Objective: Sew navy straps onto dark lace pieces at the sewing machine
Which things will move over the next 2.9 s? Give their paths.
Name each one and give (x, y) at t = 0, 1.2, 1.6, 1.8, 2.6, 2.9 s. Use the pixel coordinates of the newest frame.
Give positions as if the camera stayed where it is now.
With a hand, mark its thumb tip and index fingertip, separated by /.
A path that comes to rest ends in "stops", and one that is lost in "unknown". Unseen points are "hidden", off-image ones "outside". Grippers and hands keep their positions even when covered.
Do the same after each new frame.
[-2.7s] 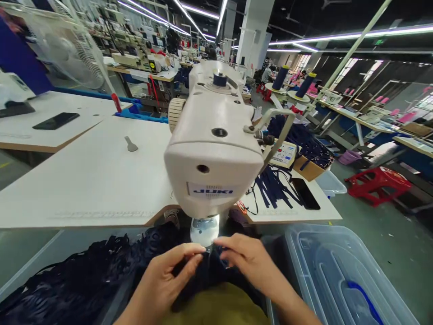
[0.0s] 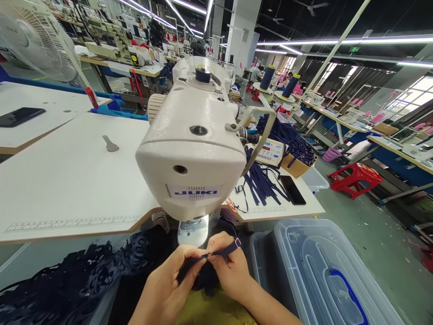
dark navy lace garment: (204, 274) (201, 248) (210, 250) stops
left hand: (201, 263)/(200, 259) (181, 257)/(204, 243) (193, 247)/(202, 231) (194, 247)/(202, 231) (194, 244)/(199, 227) (195, 245)/(198, 228)
right hand: (210, 256)/(209, 255) (207, 222)/(206, 218) (205, 208)/(200, 211) (203, 207)/(198, 211) (204, 208)/(199, 211) (212, 209)/(210, 211)

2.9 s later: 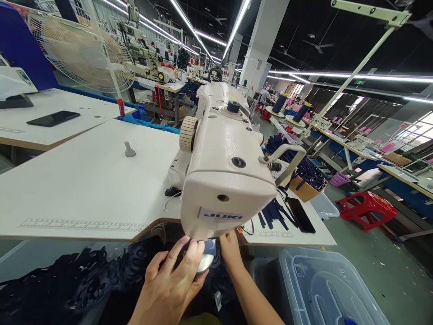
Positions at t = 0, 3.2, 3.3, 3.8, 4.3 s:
dark navy lace garment: (215, 274) (210, 287) (212, 292) (207, 284) (210, 288)
right hand: (218, 227)/(216, 228) (207, 269)/(211, 286) (212, 261)/(212, 284) (213, 258)/(213, 268) (208, 267)/(209, 273)

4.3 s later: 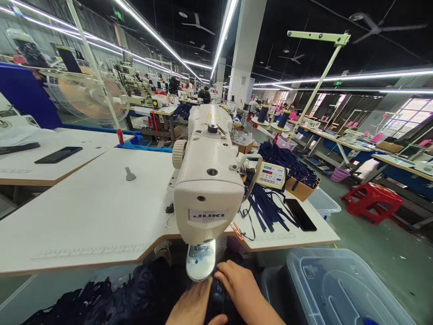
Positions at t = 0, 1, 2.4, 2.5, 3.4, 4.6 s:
dark navy lace garment: (216, 298) (211, 275) (211, 272) (211, 272) (209, 272) (214, 277)
left hand: (212, 315)/(212, 285) (199, 273)/(211, 257) (194, 271)/(205, 251) (193, 272)/(204, 252) (192, 277)/(204, 255) (198, 279)/(211, 256)
right hand: (213, 276)/(215, 283) (217, 242)/(217, 239) (215, 238)/(211, 240) (214, 238)/(211, 240) (215, 244)/(216, 247) (218, 240)/(214, 239)

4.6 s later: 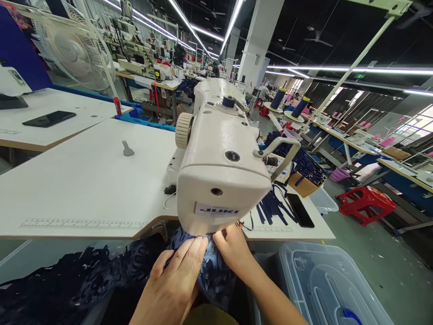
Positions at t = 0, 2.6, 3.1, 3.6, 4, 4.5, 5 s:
navy strap: hidden (260, 202) (245, 212) (250, 214) (241, 221) (242, 216) (314, 167)
right hand: (218, 229)/(214, 227) (264, 210)/(263, 215) (245, 226)/(236, 226) (245, 229)/(244, 230) (235, 223)/(217, 230) (231, 220)/(226, 220) (311, 161)/(302, 167)

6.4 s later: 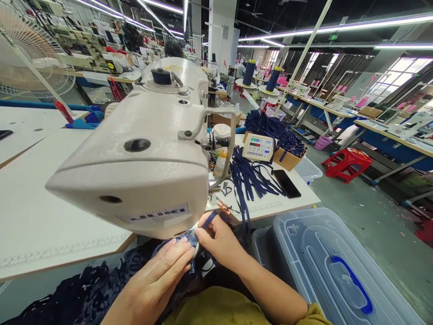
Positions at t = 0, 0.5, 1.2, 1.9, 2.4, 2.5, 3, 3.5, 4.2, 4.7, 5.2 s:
dark navy lace garment: (191, 262) (191, 263) (195, 265) (196, 265) (193, 261) (194, 262) (196, 266) (198, 263) (196, 264) (197, 265) (193, 288)
left hand: (182, 270)/(195, 253) (185, 268)/(194, 250) (185, 256)/(193, 239) (188, 255)/(191, 238) (187, 261)/(187, 242) (189, 260)/(189, 243) (190, 259)/(192, 244) (190, 255)/(193, 238) (186, 259)/(189, 240) (189, 258)/(195, 239) (188, 284)/(193, 284)
right hand: (198, 233)/(198, 228) (197, 224)/(195, 216) (191, 215)/(183, 216) (192, 215)/(182, 217) (190, 210)/(179, 204) (187, 212)/(177, 206) (192, 217)/(181, 220) (193, 215)/(183, 214) (191, 214)/(179, 209) (200, 234)/(200, 244) (194, 260)/(192, 263)

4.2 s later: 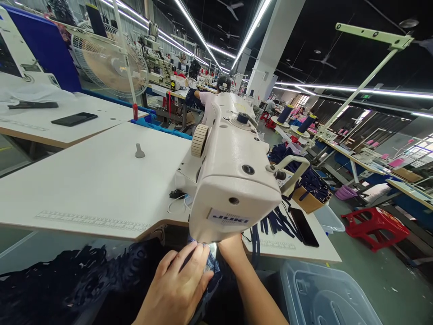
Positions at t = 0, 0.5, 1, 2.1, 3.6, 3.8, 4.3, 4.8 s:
dark navy lace garment: (211, 278) (214, 279) (208, 302) (213, 277) (215, 272) (204, 258) stops
left hand: (207, 268)/(213, 250) (210, 268)/(218, 251) (205, 295)/(204, 299) (210, 267)/(217, 249) (205, 285)/(203, 260) (181, 274)/(197, 253) (185, 275)/(209, 261) (184, 272)/(207, 255)
right hand: (213, 225)/(203, 216) (221, 248)/(217, 258) (216, 271)/(211, 274) (221, 240)/(219, 239) (249, 252)/(249, 248) (224, 247)/(225, 241) (222, 250)/(216, 239) (219, 240)/(205, 235)

